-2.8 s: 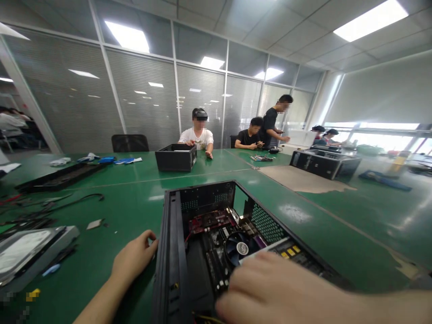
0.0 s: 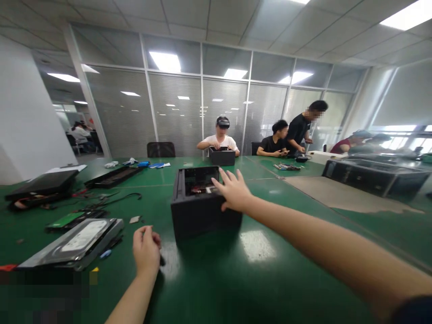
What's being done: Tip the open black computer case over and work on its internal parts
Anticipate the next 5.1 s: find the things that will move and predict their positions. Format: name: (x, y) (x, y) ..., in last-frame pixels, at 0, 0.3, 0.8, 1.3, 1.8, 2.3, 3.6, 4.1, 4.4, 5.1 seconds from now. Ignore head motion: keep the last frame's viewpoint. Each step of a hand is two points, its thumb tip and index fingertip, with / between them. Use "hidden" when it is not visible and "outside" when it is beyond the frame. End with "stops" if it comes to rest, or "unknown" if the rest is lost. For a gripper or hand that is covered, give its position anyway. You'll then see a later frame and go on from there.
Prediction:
black computer case with dark fan: (206, 200) (206, 171) stops
black computer case with teal fan: (222, 156) (222, 156) (222, 156) (222, 156) (279, 214) hidden (279, 279) (279, 279) (279, 279) (257, 256)
blue graphics card: hidden hidden hidden hidden hidden (235, 220) (228, 208) (233, 213) (235, 218) (224, 218)
left hand: (152, 228)/(152, 229) (164, 228)/(163, 229) (178, 231)/(174, 228) (179, 232)/(175, 232) (181, 233)/(178, 234) (183, 236)/(179, 234) (184, 238)/(179, 235) (185, 237)/(180, 237) (185, 237)/(180, 237) (163, 231)/(162, 235)
right hand: (221, 211)/(211, 190) (189, 244)/(187, 230) (246, 232)/(244, 222) (249, 224)/(251, 206) (257, 220)/(264, 218) unknown

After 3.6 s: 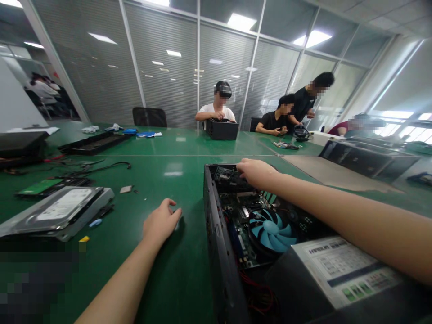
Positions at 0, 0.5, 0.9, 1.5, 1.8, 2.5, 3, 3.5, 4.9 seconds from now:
black computer case with teal fan: (280, 248) (280, 248) (280, 248) (262, 227) (201, 153) (194, 138) stops
blue graphics card: (231, 179) (235, 185) (238, 190) (231, 188) hidden hidden hidden hidden hidden
left hand: (181, 208)/(175, 206) (182, 208)/(176, 208) (181, 208)/(176, 207) (157, 201)/(156, 205) (154, 202)/(154, 206) (178, 205)/(175, 213) (181, 204)/(177, 212) stops
right hand: (244, 175)/(242, 175) (248, 177)/(245, 177) (244, 186)/(242, 182) (318, 275)/(276, 231) (216, 171)/(207, 148) (249, 208)/(248, 198) (248, 202)/(246, 193) (252, 201)/(252, 189) (244, 202)/(235, 188)

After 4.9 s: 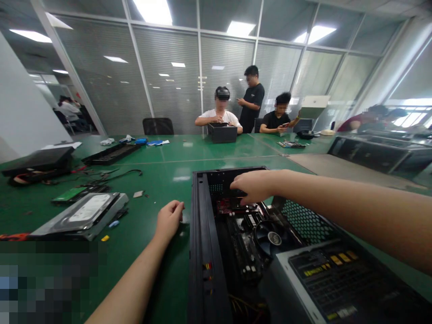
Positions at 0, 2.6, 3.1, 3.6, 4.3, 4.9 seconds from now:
black computer case with dark fan: (270, 252) (250, 231) (224, 132) stops
black computer case with teal fan: (222, 132) (222, 132) (222, 132) (292, 174) (279, 210) (265, 246)
red graphics card: (233, 206) (229, 197) hidden hidden hidden hidden
left hand: (184, 204)/(184, 212) (166, 200)/(170, 208) (165, 200)/(168, 207) (174, 200)/(176, 210) (175, 200)/(176, 208) (179, 201)/(179, 209)
right hand: (241, 203)/(234, 190) (316, 308)/(258, 284) (205, 173)/(203, 155) (270, 174)/(275, 175) unknown

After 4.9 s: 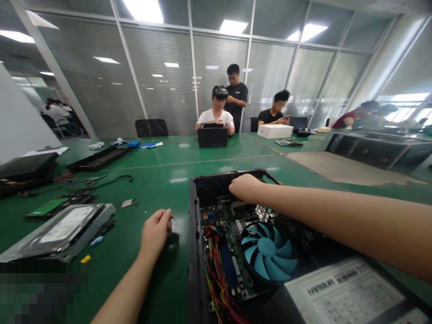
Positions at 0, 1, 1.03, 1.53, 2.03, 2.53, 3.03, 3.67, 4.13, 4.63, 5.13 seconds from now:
black computer case with dark fan: (213, 137) (213, 137) (213, 137) (213, 137) (213, 137) (213, 137) (213, 137) (213, 137) (213, 137) (302, 179) outside
black computer case with teal fan: (267, 257) (267, 257) (267, 257) (267, 257) (255, 248) (195, 144) stops
left hand: (171, 211)/(172, 220) (174, 211)/(174, 219) (174, 211)/(174, 219) (171, 212)/(172, 222) (154, 213)/(159, 223) (152, 214)/(156, 223) (167, 213)/(169, 224) (173, 213)/(174, 221) stops
right hand: (239, 195)/(237, 195) (233, 189)/(231, 189) (234, 189)/(232, 190) (239, 207)/(230, 198) (297, 319)/(251, 296) (187, 199)/(179, 179) (261, 234)/(251, 219) (273, 207)/(271, 195) (289, 199)/(295, 179) (283, 198)/(290, 187) outside

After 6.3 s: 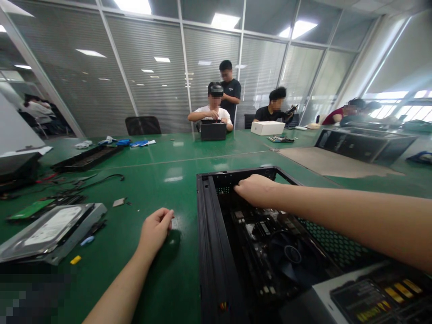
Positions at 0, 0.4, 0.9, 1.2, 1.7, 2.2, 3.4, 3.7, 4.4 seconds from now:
black computer case with dark fan: (283, 252) (283, 252) (283, 252) (249, 222) (195, 173) (216, 126) stops
black computer case with teal fan: (213, 131) (213, 131) (213, 131) (213, 131) (213, 131) (213, 131) (254, 164) (257, 170) (276, 250)
left hand: (174, 212)/(173, 221) (175, 212)/(173, 221) (174, 212)/(172, 222) (171, 212)/(170, 221) (129, 210)/(134, 213) (160, 208)/(162, 212) (170, 209)/(168, 213) (169, 208)/(168, 213) (170, 210)/(169, 216)
right hand: (247, 195)/(244, 197) (249, 192)/(247, 195) (261, 215)/(250, 200) unknown

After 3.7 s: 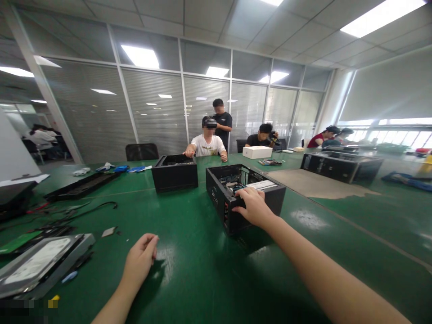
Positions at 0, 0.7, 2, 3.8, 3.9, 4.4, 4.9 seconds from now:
black computer case with teal fan: (244, 196) (248, 275) (251, 261) (232, 260) (215, 237) (179, 178) (179, 178)
blue graphics card: hidden (207, 235) (209, 220) (202, 223) (202, 223) hidden hidden
left hand: (159, 238)/(159, 242) (161, 240)/(160, 246) (164, 241)/(162, 251) (133, 242)/(137, 247) (126, 243)/(130, 248) (147, 243)/(148, 252) (153, 242)/(153, 250)
right hand: (235, 209)/(237, 199) outside (214, 216)/(214, 215) (266, 277)/(235, 238) (241, 248)/(217, 217) (182, 247)/(175, 230) (249, 186)/(253, 174)

